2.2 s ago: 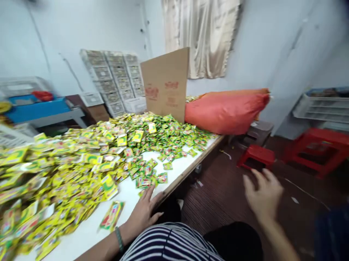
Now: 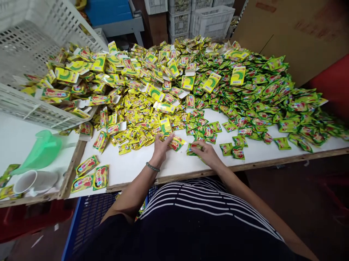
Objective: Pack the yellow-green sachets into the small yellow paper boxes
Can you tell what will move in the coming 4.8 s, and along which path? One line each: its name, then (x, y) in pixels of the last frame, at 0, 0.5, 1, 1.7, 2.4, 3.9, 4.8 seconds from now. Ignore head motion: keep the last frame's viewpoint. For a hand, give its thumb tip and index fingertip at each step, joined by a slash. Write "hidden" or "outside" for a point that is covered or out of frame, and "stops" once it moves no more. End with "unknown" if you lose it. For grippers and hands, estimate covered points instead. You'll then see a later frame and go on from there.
small yellow paper box: (177, 144) (165, 148) (168, 137) (167, 139) (167, 140) (168, 140) (167, 137)
green sachet: (195, 147) (176, 140) hidden hidden hidden hidden hidden
yellow sachet: hidden hidden (185, 131) (178, 131) hidden hidden hidden
yellow-green sachet: hidden hidden hidden hidden (188, 126) (177, 133) hidden
left hand: (174, 133)/(165, 135) (167, 145)/(164, 147) (171, 134)/(167, 135) (172, 136)/(172, 133) (170, 136)/(168, 135) (174, 139)/(175, 133) (168, 131)/(165, 126)
right hand: (191, 147)/(191, 145) (175, 136)/(178, 136) (184, 130)/(187, 129) (175, 128)/(179, 128) (186, 123)/(187, 121) (176, 131)/(177, 130) (175, 132)/(175, 129)

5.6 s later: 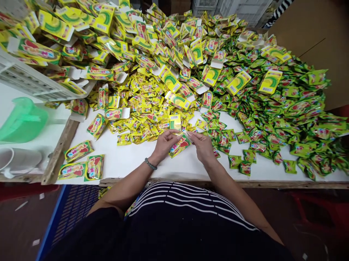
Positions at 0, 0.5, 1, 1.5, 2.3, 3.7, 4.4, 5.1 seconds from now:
small yellow paper box: (179, 146) (176, 148) (119, 167) stops
small yellow paper box: (175, 123) (175, 123) (175, 123) (176, 132) (182, 149) (178, 137) (180, 147) (182, 149)
yellow-green sachets: hidden hidden (206, 135) (194, 130) (196, 133) hidden hidden hidden
left hand: (183, 136)/(180, 133) (180, 137)/(178, 134) (155, 151)/(151, 148) (169, 129)/(182, 125) (189, 141)/(187, 139) (183, 133)/(178, 126) (186, 139)/(178, 130) (187, 138)/(186, 132)
right hand: (186, 134)/(184, 132) (182, 144)/(179, 134) (202, 133)/(206, 129) (190, 127)/(194, 133) (200, 131)/(203, 131) (190, 137)/(188, 133) (186, 137)/(184, 136) (186, 145)/(183, 137)

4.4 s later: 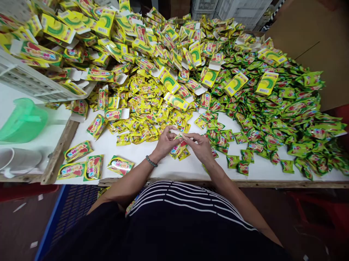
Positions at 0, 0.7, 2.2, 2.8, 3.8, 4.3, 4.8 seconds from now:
small yellow paper box: (178, 147) (179, 149) (128, 160) stops
small yellow paper box: (177, 102) (177, 102) (177, 102) (177, 102) (186, 125) (183, 140) (184, 141)
green sachet: hidden hidden (189, 137) (190, 138) (199, 135) (198, 133) (196, 131)
yellow sachet: hidden hidden (206, 135) (197, 139) (204, 133) (206, 132) (208, 132)
left hand: (184, 140)/(176, 131) (185, 139)/(184, 133) (193, 137)/(185, 137) (192, 136)/(190, 137) (186, 123)/(178, 109) (190, 134)/(185, 137) (190, 134)/(185, 137)
right hand: (184, 138)/(182, 137) (184, 145)/(182, 138) (201, 134)/(203, 133) (194, 139)/(195, 137) (199, 134)/(202, 130) unknown

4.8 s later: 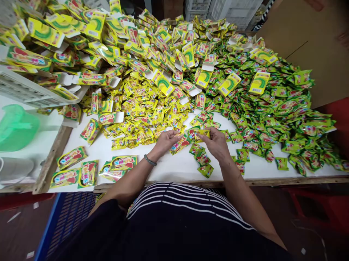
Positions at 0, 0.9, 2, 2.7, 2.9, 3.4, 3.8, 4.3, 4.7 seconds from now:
small yellow paper box: (180, 144) (181, 144) (177, 144) (179, 146) (178, 147) (123, 166) (123, 155) stops
small yellow paper box: (91, 130) (91, 130) (91, 130) (91, 130) (91, 130) (91, 130) (91, 133) (114, 142) (169, 154)
yellow sachet: (203, 133) (190, 135) hidden hidden hidden hidden hidden hidden hidden
left hand: (185, 137)/(181, 139) (187, 144)/(184, 138) (183, 137)/(178, 130) (184, 138)/(182, 133) (183, 137)/(181, 134) (130, 158)/(128, 149) (104, 139)/(89, 127) (127, 144)/(113, 132) (163, 157)/(159, 146)
right hand: (198, 134)/(200, 134) (190, 133)/(191, 135) (186, 137)/(183, 132) (187, 137)/(185, 138) (186, 142)/(181, 138) (189, 159)/(192, 148) (173, 156)/(171, 145) (147, 152)/(141, 147) (182, 130)/(179, 125)

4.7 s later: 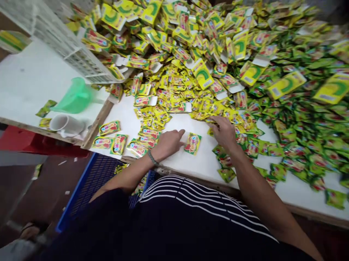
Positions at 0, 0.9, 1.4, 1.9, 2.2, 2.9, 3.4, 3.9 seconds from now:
small yellow paper box: (193, 144) (196, 144) (203, 141) (207, 140) (206, 143) (200, 140) (203, 141) (201, 139)
green sachet: hidden hidden (223, 146) (223, 146) (223, 146) (220, 132) (216, 136) hidden
left hand: (186, 144)/(184, 133) (199, 145)/(194, 138) (208, 142)/(201, 137) (213, 140)/(208, 134) (212, 143)/(210, 136) (207, 139)/(204, 136) (210, 138)/(208, 135) (210, 134)/(206, 125)
right hand: (212, 123)/(209, 118) (218, 133)/(221, 132) (222, 140)/(222, 136) (224, 136)/(227, 138) (219, 132)/(222, 130) (223, 131)/(227, 130) (212, 133)/(223, 138) unknown

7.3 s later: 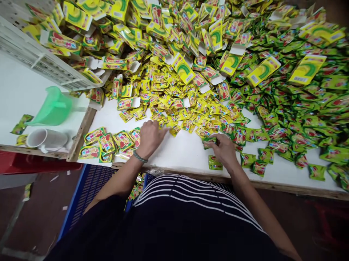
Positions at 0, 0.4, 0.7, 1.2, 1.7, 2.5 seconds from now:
yellow sachet: (174, 130) (200, 132) (206, 133) (203, 132) (197, 134) (196, 133)
left hand: (163, 129)/(158, 128) (193, 132)/(191, 134) (202, 130)/(196, 133) (201, 130)/(192, 131) (199, 133)/(189, 131) (200, 131)/(190, 130)
right hand: (207, 139)/(208, 139) (201, 137)/(202, 132) (201, 136)/(200, 136) (208, 132)/(209, 132) (209, 134)/(211, 133) (203, 137)/(205, 132)

